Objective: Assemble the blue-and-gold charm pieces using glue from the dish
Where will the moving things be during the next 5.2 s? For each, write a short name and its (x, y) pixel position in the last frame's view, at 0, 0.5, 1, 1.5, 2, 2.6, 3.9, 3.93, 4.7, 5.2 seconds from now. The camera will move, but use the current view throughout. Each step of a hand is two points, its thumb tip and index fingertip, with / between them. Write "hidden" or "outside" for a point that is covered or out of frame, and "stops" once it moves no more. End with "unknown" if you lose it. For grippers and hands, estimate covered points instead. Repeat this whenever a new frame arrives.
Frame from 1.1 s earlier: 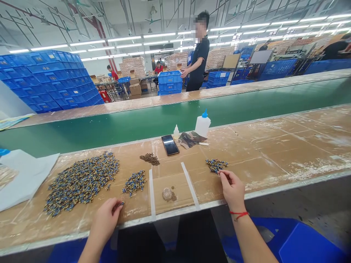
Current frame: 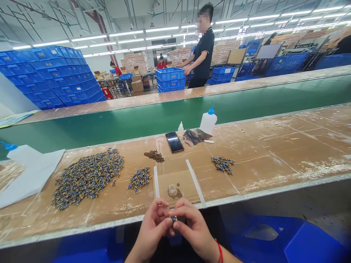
blue-and-gold charm: (174, 219) (214, 186) (209, 184) (208, 184) (209, 182) (209, 183) (198, 180) (197, 179) (209, 179) (203, 175)
left hand: (170, 219)/(166, 208) (158, 183)/(157, 181) (145, 160)/(147, 158) (150, 157)/(150, 158) (145, 157)/(147, 158) (147, 156)/(147, 160) (186, 206)/(185, 210) (189, 209)/(188, 214) (201, 202)/(196, 205) (207, 214)/(199, 214)
right hand: (174, 226)/(168, 218) (210, 188)/(208, 185) (207, 183)/(205, 183) (208, 185)/(206, 183) (208, 183)/(205, 182) (206, 183)/(204, 183) (197, 180)/(192, 176) (195, 180)/(191, 175) (205, 180)/(204, 175) (206, 175)/(200, 172)

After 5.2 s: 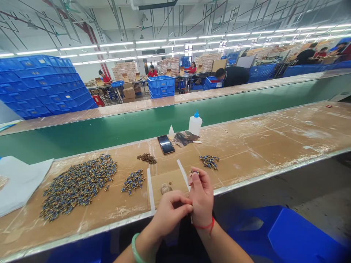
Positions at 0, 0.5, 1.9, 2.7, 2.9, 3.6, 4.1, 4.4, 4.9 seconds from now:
blue-and-gold charm: (193, 173) (188, 179) (186, 180) (184, 192) (184, 192) (178, 196) (168, 214) (169, 215) (169, 219)
small brown charm piece: hidden hidden (151, 203) (171, 215) (170, 215) (166, 208) (163, 216) (164, 217) (165, 221)
left hand: (197, 208)/(192, 211) (198, 219)/(186, 216) (151, 204)/(152, 204) (173, 217)/(171, 217) (173, 217)/(172, 218) (168, 209)/(167, 210) (164, 222)/(161, 218) (167, 224)/(163, 219) (166, 223)/(164, 224)
right hand: (195, 173)/(190, 171) (187, 179)/(183, 177) (183, 181)/(183, 179) (183, 194)/(183, 195) (184, 194)/(183, 196) (177, 196)/(176, 197) (165, 211)/(162, 211) (167, 214)/(163, 213) (167, 219)/(164, 217)

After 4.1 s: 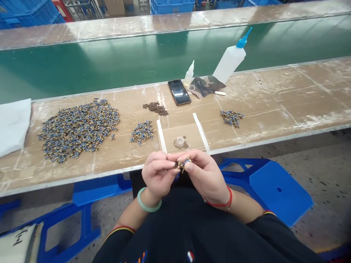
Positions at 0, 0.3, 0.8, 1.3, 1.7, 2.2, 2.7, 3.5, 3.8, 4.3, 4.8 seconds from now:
blue-and-gold charm: (184, 164) (187, 167) (189, 170) (189, 168) (192, 164) (196, 160) (194, 159) (194, 121) hidden hidden hidden
small brown charm piece: (177, 165) (180, 167) (182, 170) (181, 167) (184, 165) (182, 161) (186, 159) hidden hidden hidden hidden
left hand: (178, 169)/(174, 166) (182, 172)/(179, 169) (184, 173)/(181, 173) (180, 170)/(179, 174) (183, 168)/(182, 168) (181, 165)/(178, 158) (183, 164)/(181, 159) (167, 161)/(165, 158) (168, 166)/(168, 162) (163, 166)/(162, 163) (161, 167)/(161, 164)
right hand: (185, 164)/(178, 162) (189, 167)/(181, 165) (189, 172)/(182, 168) (188, 170)/(184, 167) (193, 164)/(188, 162) (196, 162)/(193, 158) (195, 160)/(189, 158) (192, 123)/(191, 120) (162, 125)/(160, 128) (158, 125)/(158, 128) (164, 124)/(160, 125)

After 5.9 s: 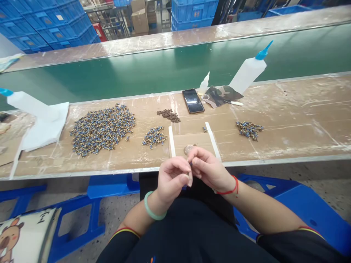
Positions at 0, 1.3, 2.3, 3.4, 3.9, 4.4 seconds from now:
blue-and-gold charm: (190, 164) (197, 150) (197, 150) (190, 172) (196, 178) (197, 179)
small brown charm piece: hidden hidden hidden (185, 171) (192, 176) (192, 179)
left hand: (187, 178)/(188, 175) (168, 166)/(170, 166) (173, 165)/(173, 165) (183, 173)/(183, 172) (186, 181)/(188, 175) (189, 184)/(190, 177)
right hand: (191, 162)/(189, 163) (196, 149)/(195, 151) (198, 152)/(199, 153) (195, 177)/(193, 170) (203, 183)/(201, 176) (200, 185)/(199, 176)

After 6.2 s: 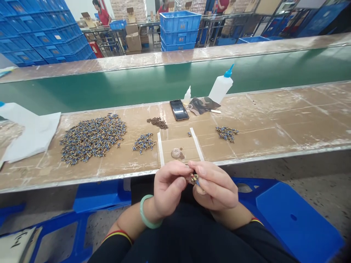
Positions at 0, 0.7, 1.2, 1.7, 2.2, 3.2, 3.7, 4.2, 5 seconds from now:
blue-and-gold charm: (195, 179) (186, 164) (175, 158) (173, 159) (172, 160) (171, 161) (173, 160) (172, 162) (173, 165)
small brown charm piece: (191, 177) (181, 162) (170, 156) hidden hidden hidden hidden hidden hidden
left hand: (184, 181)/(191, 175) (177, 170)/(178, 161) (171, 163)/(168, 155) (168, 158)/(172, 154) (167, 159)/(172, 154) (166, 159)/(169, 153) (167, 159)/(172, 154) (168, 161)/(172, 156) (168, 164)/(172, 160)

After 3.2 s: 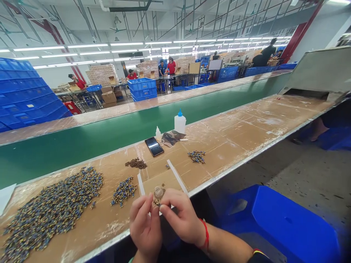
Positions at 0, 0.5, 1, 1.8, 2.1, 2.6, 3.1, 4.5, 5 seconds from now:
blue-and-gold charm: (168, 167) (168, 167) (168, 167) (168, 167) (168, 167) (168, 167) (168, 167) (166, 209) (159, 197)
small white stick: (184, 140) (184, 140) (184, 140) (184, 140) (184, 140) (184, 140) (184, 140) (184, 140) (192, 151)
left hand: (152, 203)/(153, 194) (153, 203)/(156, 194) (154, 205)/(157, 197) (155, 208)/(158, 202) (156, 204)/(156, 195) (118, 211)/(116, 204) (127, 207)/(130, 208) (166, 208)/(166, 216) (159, 197)/(159, 201)
right hand: (159, 207)/(163, 218) (160, 205)/(164, 216) (160, 208)/(164, 218) (161, 210)/(166, 220) (162, 206)/(166, 216) (200, 167)/(198, 169) (180, 172)/(178, 174) (173, 164)/(174, 167) unknown

